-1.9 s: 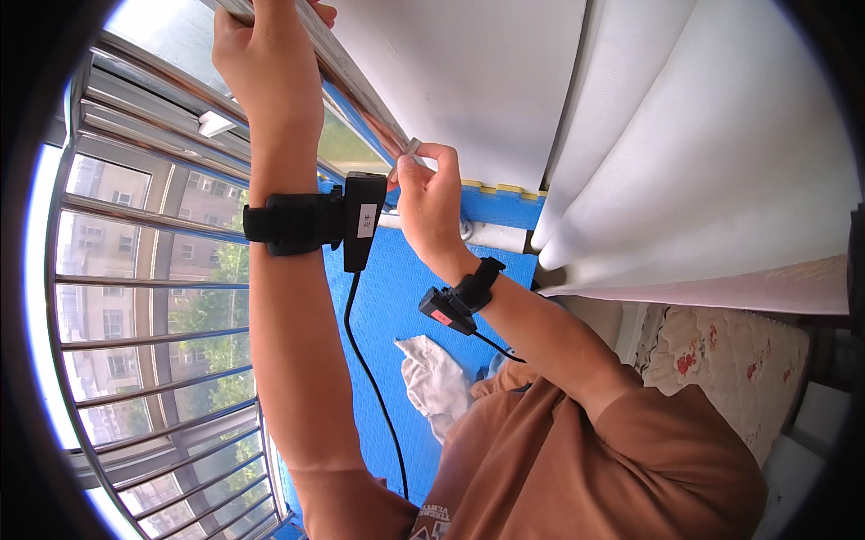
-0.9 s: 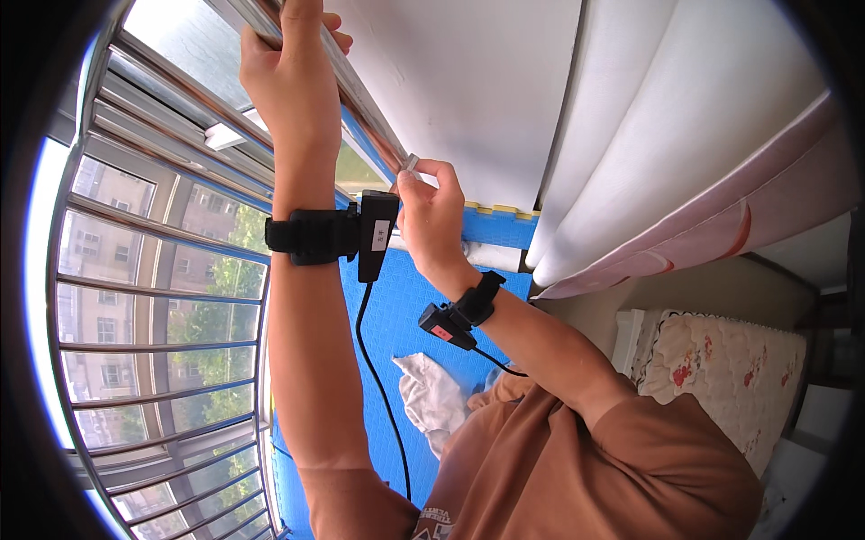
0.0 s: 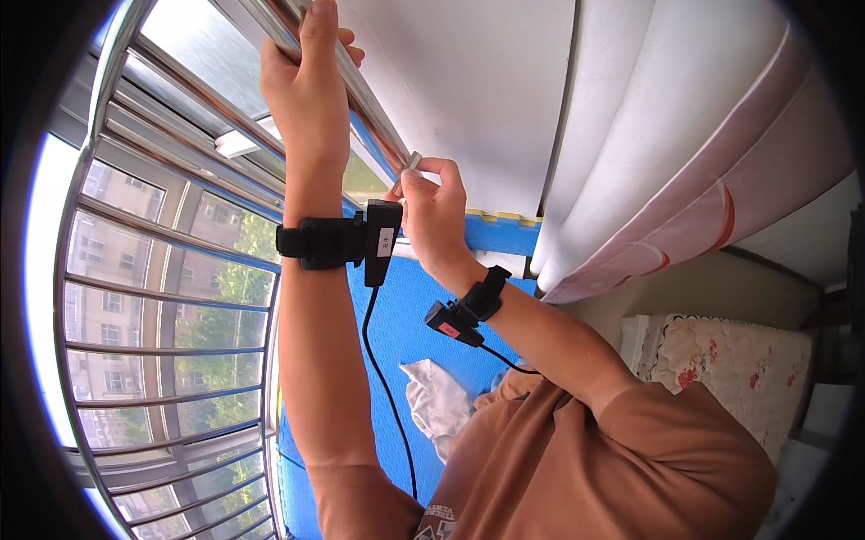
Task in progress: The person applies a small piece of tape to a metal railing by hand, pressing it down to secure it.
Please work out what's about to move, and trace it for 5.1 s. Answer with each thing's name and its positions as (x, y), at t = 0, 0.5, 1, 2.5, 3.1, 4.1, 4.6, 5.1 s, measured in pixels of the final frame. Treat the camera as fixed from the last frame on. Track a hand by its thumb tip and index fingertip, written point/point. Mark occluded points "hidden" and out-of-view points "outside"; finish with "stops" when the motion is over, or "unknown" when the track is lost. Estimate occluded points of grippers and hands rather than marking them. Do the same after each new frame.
small flat silver strip: (414, 161) (435, 188) (420, 184) (416, 173) (403, 172) (413, 162) (409, 156) (410, 148)
left hand: (328, 8)/(332, 27) (330, 8)/(338, 32) (325, 10)/(328, 22) (305, 31)/(312, 45) (274, 46)/(292, 53) (294, 29)/(310, 40) (301, 26)/(317, 36) (297, 34)/(320, 34)
right hand: (411, 174)/(416, 171) (421, 192)/(431, 193) (414, 190)/(423, 191) (417, 177)/(410, 177) (408, 177)/(390, 171) (410, 176)/(405, 156) (409, 167)/(402, 148) (405, 159)/(399, 139)

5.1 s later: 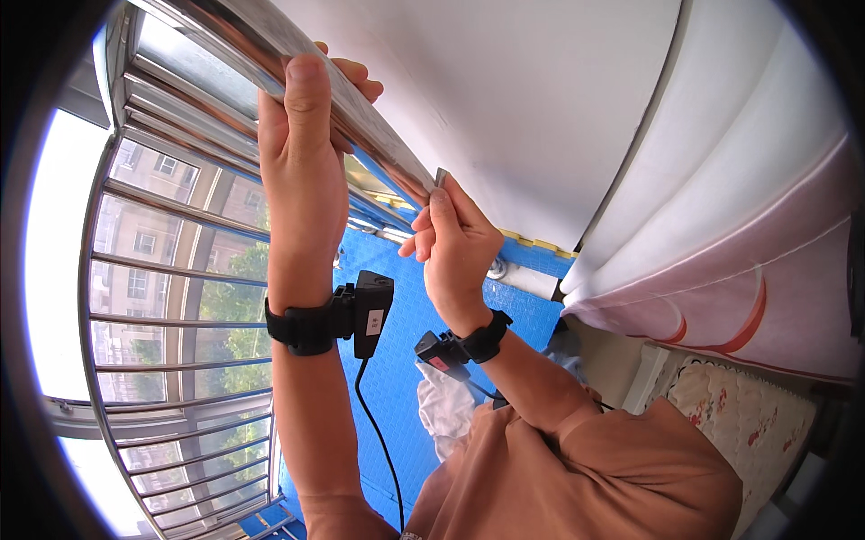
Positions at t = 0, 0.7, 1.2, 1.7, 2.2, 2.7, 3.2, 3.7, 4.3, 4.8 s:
small flat silver strip: (439, 178) (433, 181) (432, 179) (446, 179) (440, 179) (427, 174) (420, 165) (416, 163) (422, 154) (419, 141)
left hand: (284, 68)/(327, 51) (220, 78)/(223, 44) (321, 367)/(317, 357) (434, 464)/(435, 460) (442, 465)/(444, 462) (436, 465)/(438, 462) (421, 436)/(423, 432) (421, 349)/(416, 337) (447, 227)/(445, 210) (451, 223)/(450, 205)
right hand: (432, 192)/(428, 164) (436, 195)/(427, 172) (430, 191)/(422, 164) (435, 196)/(430, 170) (432, 188)/(424, 166) (426, 184)/(423, 156) (426, 177)/(400, 171) (417, 174)/(392, 180) (413, 170)/(403, 148) (413, 156)/(394, 135)

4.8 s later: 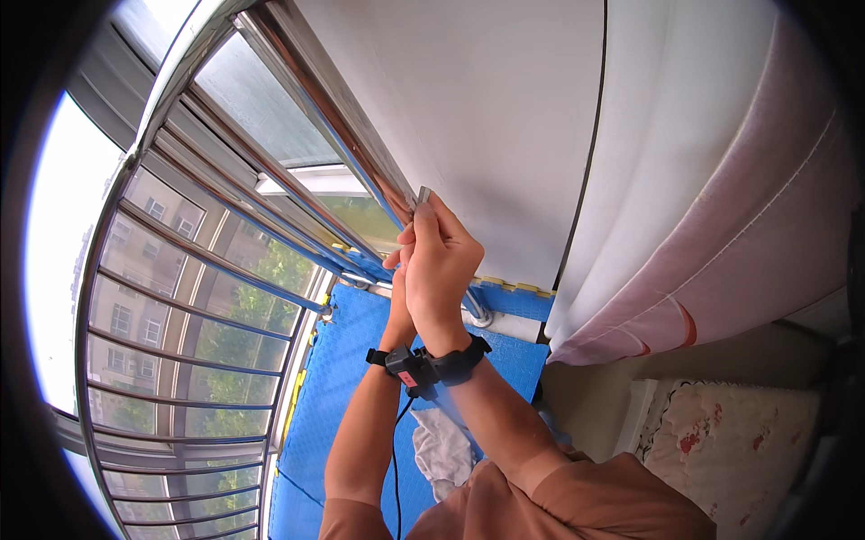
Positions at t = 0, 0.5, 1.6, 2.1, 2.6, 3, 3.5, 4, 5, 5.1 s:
small flat silver strip: (423, 196) (407, 178) (414, 306) (466, 221) (455, 273) (432, 234) (429, 239) (409, 226) stops
left hand: (442, 270)/(441, 255) (454, 268)/(453, 253) (458, 496)/(461, 492) (423, 479)/(423, 474) (441, 416)/(443, 411) (456, 435)/(457, 431) (462, 469)/(463, 465) (472, 470)/(473, 467) (474, 493)/(475, 489) (474, 493)/(475, 489)
right hand: (419, 207)/(403, 190) (403, 181)/(377, 182) (426, 299)/(415, 286) (470, 248)/(465, 241) (465, 277)/(464, 268) (440, 245)/(430, 232) (436, 243)/(423, 239) (426, 227)/(413, 227) stops

